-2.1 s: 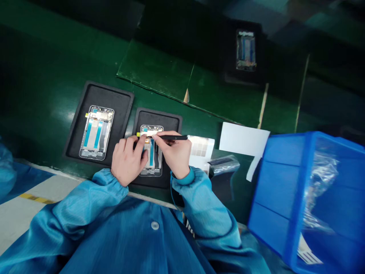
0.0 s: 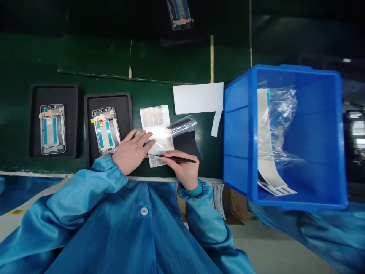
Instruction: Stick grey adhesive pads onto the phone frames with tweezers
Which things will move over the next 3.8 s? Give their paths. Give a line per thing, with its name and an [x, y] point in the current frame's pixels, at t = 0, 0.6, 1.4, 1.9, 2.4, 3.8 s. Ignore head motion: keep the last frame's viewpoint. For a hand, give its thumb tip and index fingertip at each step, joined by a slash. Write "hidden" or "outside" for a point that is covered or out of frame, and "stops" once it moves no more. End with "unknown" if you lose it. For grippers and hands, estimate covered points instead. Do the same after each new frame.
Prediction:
black tweezers: [177, 158] [172, 159] [131, 134] [118, 121] stops
small grey adhesive pad: [158, 156] [143, 156] [111, 138] [100, 123] stops
left hand: [146, 151]/[155, 142] [139, 154]/[142, 155] [95, 143]/[98, 139] [98, 138]/[100, 127] stops
right hand: [162, 157]/[165, 155] [154, 157]/[159, 154] [115, 134]/[121, 133] [104, 122]/[109, 121] stops

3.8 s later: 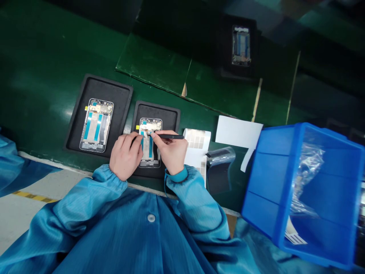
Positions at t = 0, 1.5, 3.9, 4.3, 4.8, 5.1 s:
black tweezers: [168, 136] [196, 179] [188, 186] [221, 233] [226, 200] [219, 193]
black tray with phone frame: [153, 140] [157, 143] [94, 118] stops
black tray with phone frame: [241, 46] [241, 46] [194, 65] [160, 149] stops
white sheet of grey adhesive pads: [196, 151] [196, 151] [196, 151] [196, 151] [196, 151] [185, 160]
left hand: [139, 146]/[143, 136] [129, 160]/[127, 150] [166, 42]/[155, 38] [176, 106]/[177, 101] [191, 155]/[195, 150] [191, 172]/[196, 168]
right hand: [152, 133]/[155, 134] [177, 173]/[178, 170] [178, 190]/[172, 180] [202, 233]/[203, 227] [210, 194]/[210, 191] [206, 188]/[205, 186]

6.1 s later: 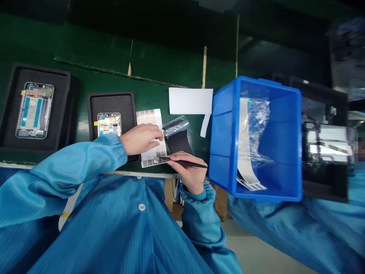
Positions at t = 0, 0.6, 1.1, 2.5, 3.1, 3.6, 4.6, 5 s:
black tweezers: [185, 163] [153, 150] [138, 133] [126, 124] [127, 125] [133, 127] [188, 149] [212, 156]
small grey adhesive pad: [158, 159] [128, 152] [114, 137] [109, 127] [109, 127] hidden hidden hidden
left hand: [157, 143]/[159, 142] [126, 149]/[127, 151] [108, 154]/[109, 147] [109, 152]/[109, 149] [103, 137]/[106, 130] [104, 137]/[111, 127] [133, 128]/[138, 120] [179, 132]/[184, 119]
right hand: [167, 160]/[170, 158] [138, 153]/[140, 149] [123, 134]/[127, 132] [112, 125]/[116, 124] [112, 126]/[117, 125] [120, 127]/[124, 126] [174, 145]/[179, 142] [198, 150]/[203, 148]

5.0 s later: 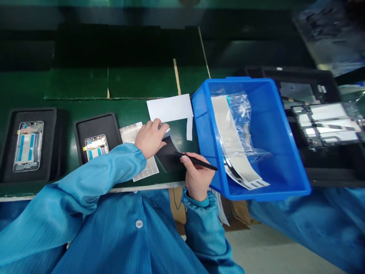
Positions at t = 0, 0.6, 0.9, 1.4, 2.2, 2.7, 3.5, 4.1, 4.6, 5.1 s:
black tweezers: [196, 161] [197, 154] [196, 153] [196, 151] [123, 136] [107, 140] [108, 139] [108, 140] [123, 144] [136, 154]
black tray with phone frame: [99, 142] [99, 142] [99, 142] [99, 142] [99, 142] [99, 142] [99, 142] [99, 142] [99, 142] [103, 150]
left hand: [163, 141]/[165, 129] [168, 141]/[166, 142] [168, 142]/[164, 144] [166, 140]/[162, 141] [87, 155]/[90, 147] [93, 156]/[93, 147] [93, 157]/[93, 147] [94, 157]/[95, 146] [95, 157]/[98, 146] [90, 164]/[87, 153]
right hand: [182, 156]/[187, 153] [181, 149]/[185, 146] [179, 148]/[183, 146] [180, 145]/[184, 145] [110, 138]/[116, 137] [95, 143]/[101, 142] [96, 142]/[101, 142] [97, 143]/[101, 142] [110, 145]/[115, 143] [121, 154]/[127, 152]

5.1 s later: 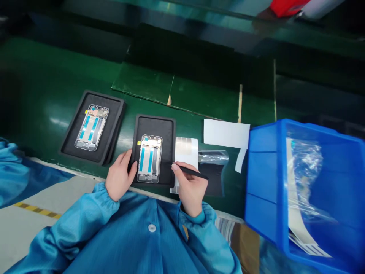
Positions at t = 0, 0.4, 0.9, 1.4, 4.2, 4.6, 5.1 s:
black tweezers: [189, 170] [195, 169] [191, 169] [195, 167] hidden [202, 157] [207, 155]
black tray with phone frame: [152, 154] [123, 137] [93, 129] [90, 130] [79, 117] stops
left hand: [134, 162]/[132, 149] [96, 143]/[92, 130] [69, 135]/[66, 119] [108, 148]/[114, 127] [181, 133]/[182, 128] [187, 112]/[189, 105] [201, 76]/[196, 71]
right hand: [173, 165]/[176, 163] [181, 165]/[181, 162] stops

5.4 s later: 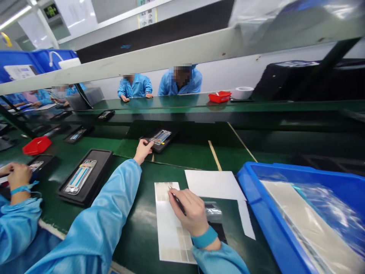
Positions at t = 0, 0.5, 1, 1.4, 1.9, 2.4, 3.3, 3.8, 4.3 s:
black tweezers: [177, 201] [194, 199] [220, 265] [194, 258] [190, 261] [189, 261] [187, 258] [180, 248] [149, 207]
black tray with phone frame: [160, 138] [149, 144] [125, 212] [125, 207] stops
white sheet of grey adhesive pads: [173, 222] [173, 222] [173, 222] [173, 222] [170, 216] [171, 215] [166, 215] stops
small grey adhesive pad: hidden hidden hidden hidden hidden [168, 251] [160, 246] [155, 239] [130, 211]
left hand: [153, 142]/[150, 142] [130, 141]/[131, 140] [132, 179]/[141, 173] [158, 215]/[166, 214] [164, 239]/[170, 236] [164, 239]/[169, 236] [157, 243]/[158, 247] [139, 230]/[143, 223] [123, 249]/[127, 239]
right hand: [172, 194]/[169, 193] [179, 188]/[180, 188] [193, 242]/[195, 238] [176, 252]/[179, 247] [174, 258]/[176, 253] [173, 258]/[177, 254] [168, 251]/[175, 248] [164, 243]/[170, 241] [135, 208]/[140, 207]

